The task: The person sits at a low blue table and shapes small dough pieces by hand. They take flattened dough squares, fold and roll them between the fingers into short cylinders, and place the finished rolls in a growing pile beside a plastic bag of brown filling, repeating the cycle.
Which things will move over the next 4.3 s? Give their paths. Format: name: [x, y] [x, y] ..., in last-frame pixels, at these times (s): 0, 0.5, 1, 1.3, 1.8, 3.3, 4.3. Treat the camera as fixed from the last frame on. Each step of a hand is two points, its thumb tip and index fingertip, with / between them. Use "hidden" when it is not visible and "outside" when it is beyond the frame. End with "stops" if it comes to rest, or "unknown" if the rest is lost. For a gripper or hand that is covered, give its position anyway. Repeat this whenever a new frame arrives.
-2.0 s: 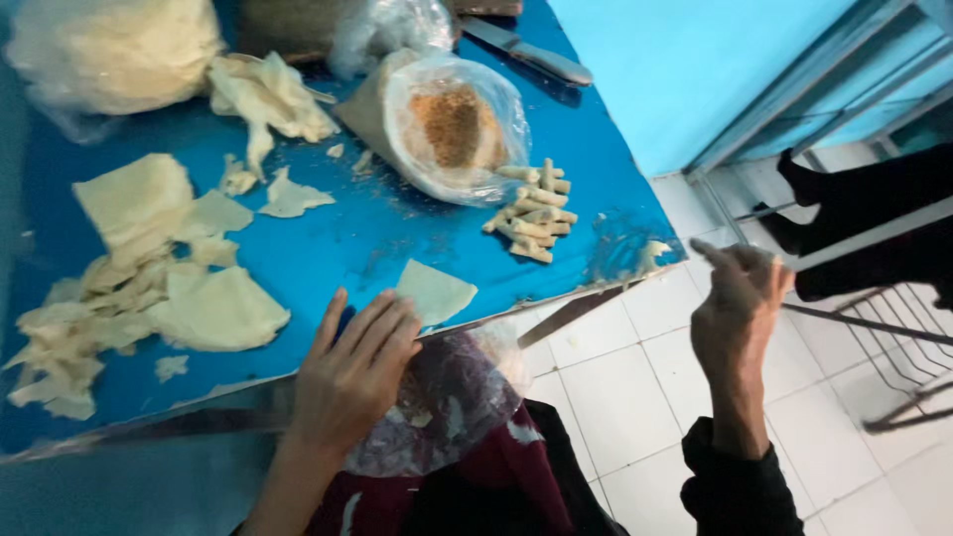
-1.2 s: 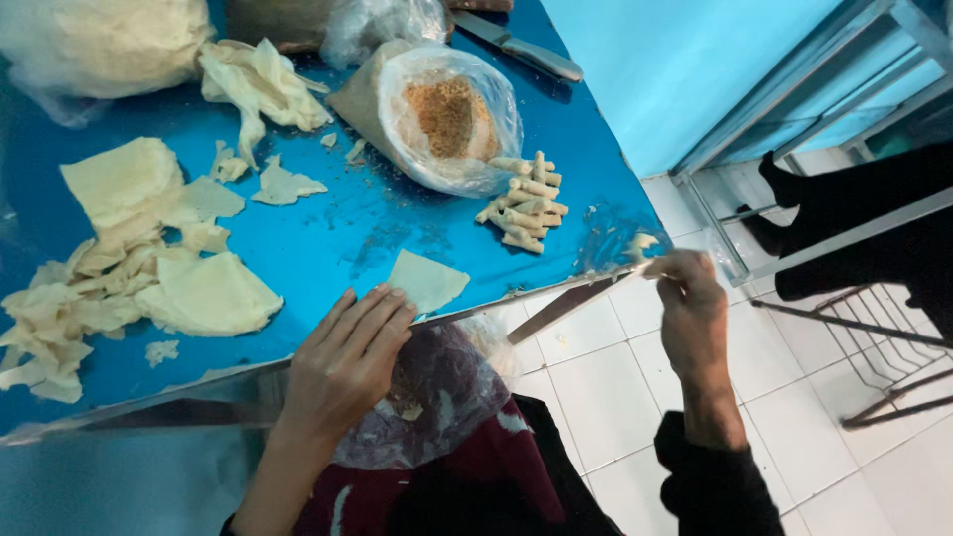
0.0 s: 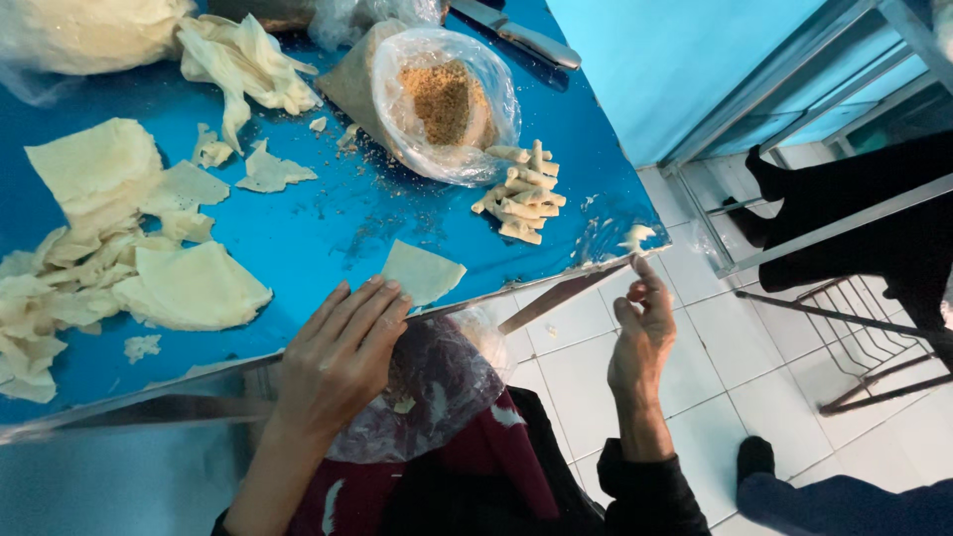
left hand: [399, 326]/[404, 300] [397, 332]/[401, 307] [405, 336]/[407, 310] [450, 332]/[451, 309] [522, 318]/[528, 293] [578, 269]/[583, 249] [571, 219]/[563, 217]
right hand: [618, 306]/[637, 264] [584, 325]/[593, 313] [588, 322]/[596, 301] [545, 290]/[490, 266] [572, 264]/[540, 242] [643, 220]/[603, 215] [613, 51]/[619, 15]

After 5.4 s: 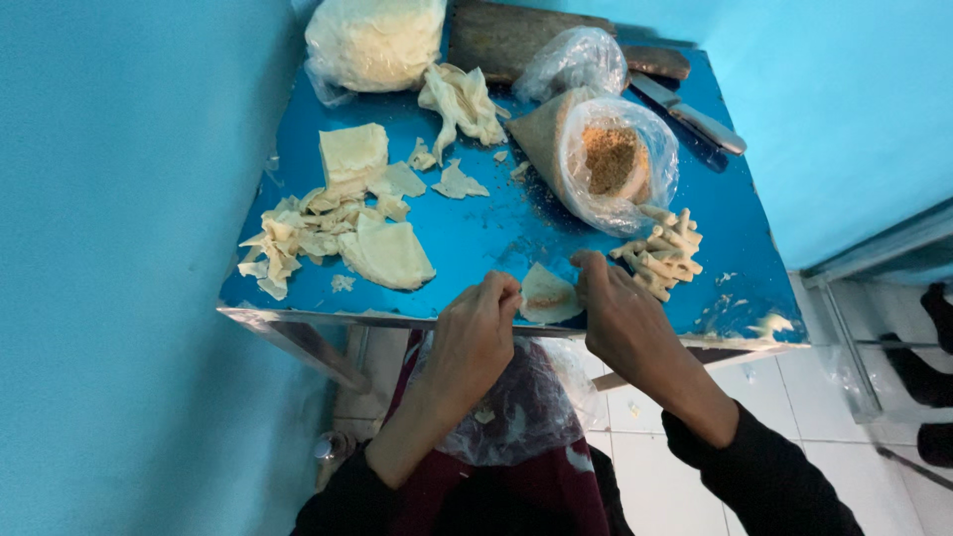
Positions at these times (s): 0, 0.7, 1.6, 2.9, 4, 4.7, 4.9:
thin dough wrapper, rolled up: [546, 296] [513, 279] [423, 291] [377, 307] hidden hidden hidden
thin dough wrapper, rolled up: hidden hidden hidden hidden [188, 258] [186, 269] [218, 273]
left hand: [519, 298]/[510, 291] [503, 312]/[514, 295] [418, 329]/[422, 316] [400, 337]/[378, 278] [217, 307]/[197, 264] [228, 275]/[234, 251] [231, 277]/[229, 252]
right hand: [595, 298]/[580, 262] [545, 302]/[538, 256] [457, 313]/[436, 268] [432, 357]/[396, 296] [277, 256]/[282, 216] [259, 271]/[277, 219] [284, 264]/[304, 223]

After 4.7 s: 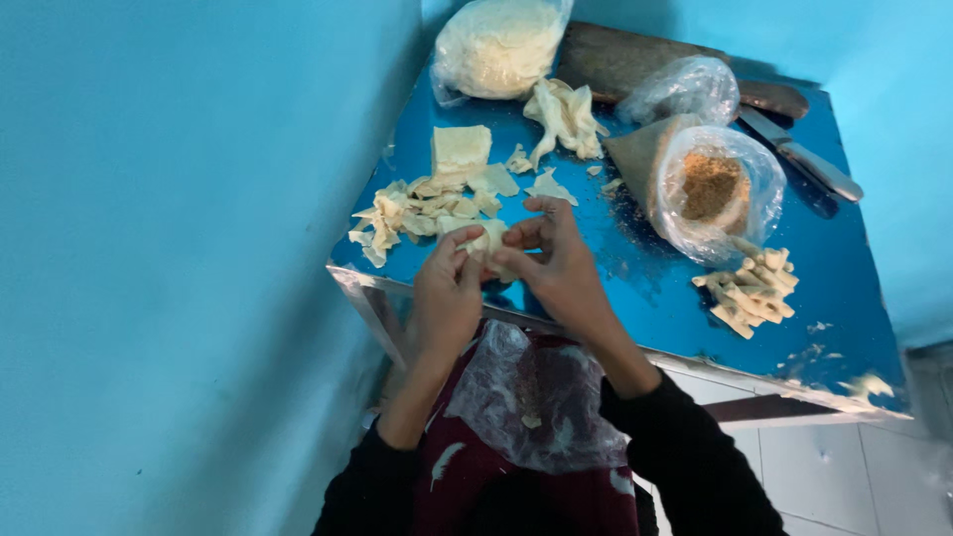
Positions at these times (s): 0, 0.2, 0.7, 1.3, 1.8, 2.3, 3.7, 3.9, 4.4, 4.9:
thin dough wrapper, rolled up: [485, 241] [501, 249] [623, 291] [640, 324] [640, 324] [640, 324] [640, 324] [617, 338] [635, 328] [642, 325]
left hand: [477, 250]/[479, 230] [479, 253]/[478, 230] [512, 273]/[518, 253] [570, 354]/[570, 334] [570, 358]/[604, 338] [578, 362]/[608, 341] [594, 339]/[577, 326] [589, 338]/[578, 329] [594, 326]/[582, 320] [605, 324]/[608, 314]
right hand: [504, 251]/[525, 206] [514, 248]/[536, 213] [634, 304]/[635, 281] [927, 471]/[887, 402] [743, 398]/[725, 348] [699, 355]/[642, 316] [654, 290]/[665, 269] [615, 336]/[632, 311] [673, 349]/[664, 319] [676, 341]/[675, 296]

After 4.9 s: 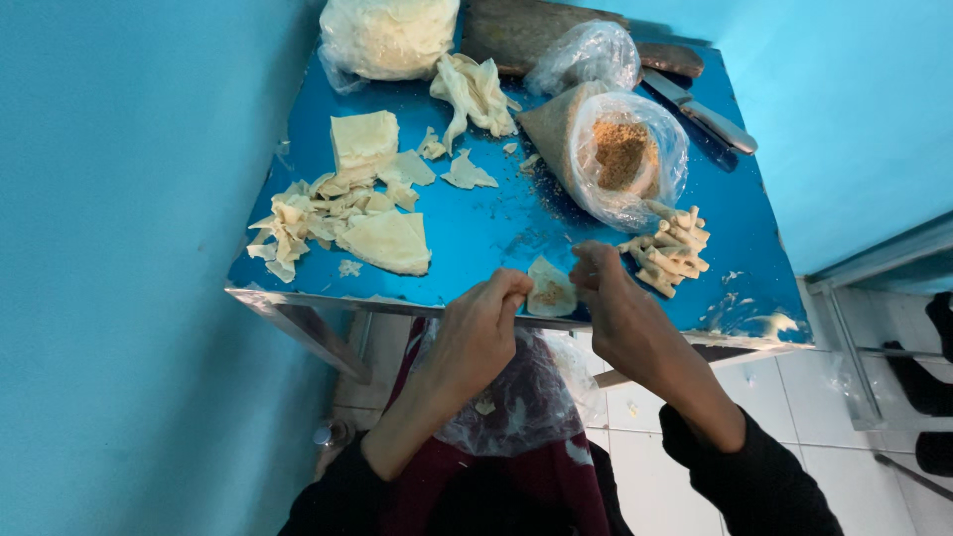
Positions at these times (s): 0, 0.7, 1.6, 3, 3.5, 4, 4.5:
thin dough wrapper, rolled up: [549, 290] [542, 287] [532, 276] [609, 267] stops
thin dough wrapper, rolled up: hidden hidden hidden hidden [373, 227] [468, 261] [490, 283]
left hand: [520, 294]/[521, 284] [526, 284]/[527, 284] [509, 284]/[512, 272] [380, 291]/[355, 252] [380, 303]/[388, 260] [487, 269]/[492, 252] [470, 269]/[487, 244]
right hand: [589, 299]/[582, 257] [543, 287]/[532, 227] [547, 284]/[544, 243] [637, 278]/[630, 222] [410, 224]/[413, 190] [510, 275]/[517, 230] [520, 285]/[530, 249]

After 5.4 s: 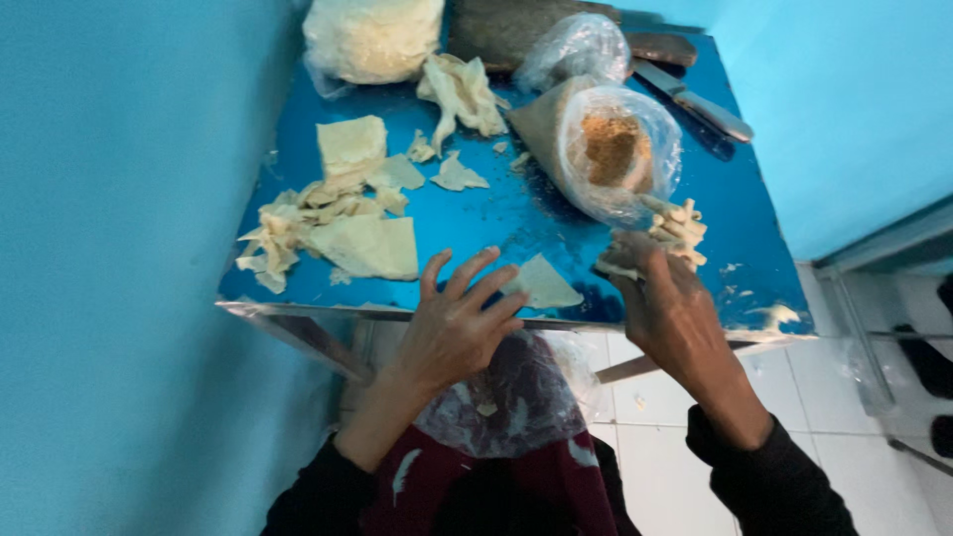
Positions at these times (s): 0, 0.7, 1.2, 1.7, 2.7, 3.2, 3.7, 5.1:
left hand: [515, 326]/[520, 302] [511, 338]/[523, 301] [517, 353]/[530, 319] [513, 340]/[531, 313] [519, 325]/[521, 303] [519, 307]/[502, 298] [517, 300]/[504, 300] [526, 309]/[534, 300]
right hand: [617, 284]/[618, 242] [747, 237]/[775, 192] [830, 367]/[777, 341] [598, 290]/[553, 261] [605, 169]/[618, 129] [558, 284]/[569, 242] [579, 306]/[566, 262] [558, 329]/[564, 261]

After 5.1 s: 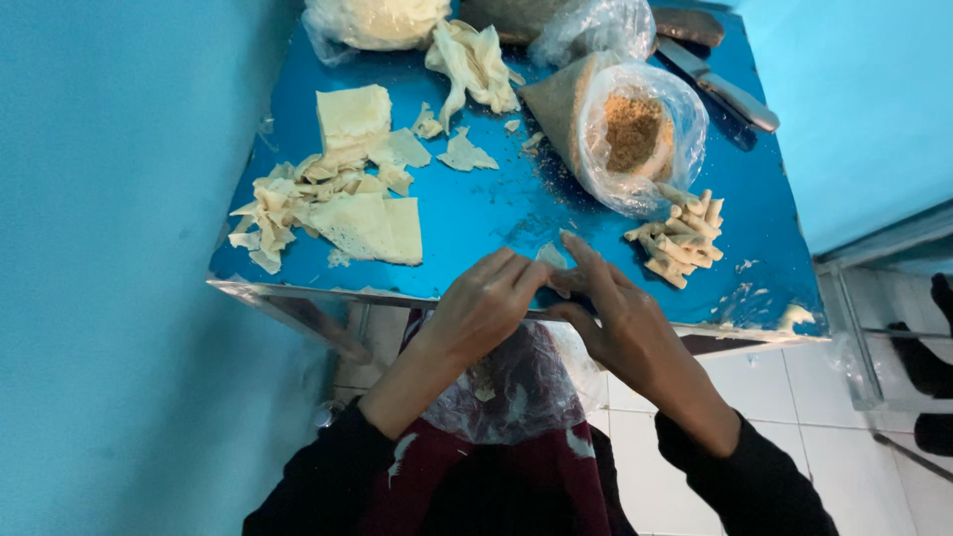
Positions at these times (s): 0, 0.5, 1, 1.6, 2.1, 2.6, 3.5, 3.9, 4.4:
thin dough wrapper, rolled up: [554, 268] [543, 267] [540, 267] [542, 270] [539, 252] [600, 250] [728, 246] hidden hidden
stack of wedge-shaped dough wrappers: [378, 229] [378, 229] [378, 229] [378, 229] [378, 229] [378, 229] [388, 233] [546, 271] [512, 132]
left hand: [529, 286]/[537, 277] [520, 302]/[532, 289] [540, 259]/[531, 252] [515, 287]/[521, 275] [549, 279]/[526, 214] [361, 237]/[339, 194] [361, 211]/[369, 196] [366, 226]/[378, 203] [360, 229]/[360, 202]
right hand: [561, 307]/[571, 238] [563, 280]/[559, 227] [555, 263]/[548, 195] [562, 272]/[567, 217] [580, 295]/[557, 222] [716, 243]/[760, 199] [414, 219]/[401, 160] [593, 255]/[555, 220] [551, 124]/[550, 74]

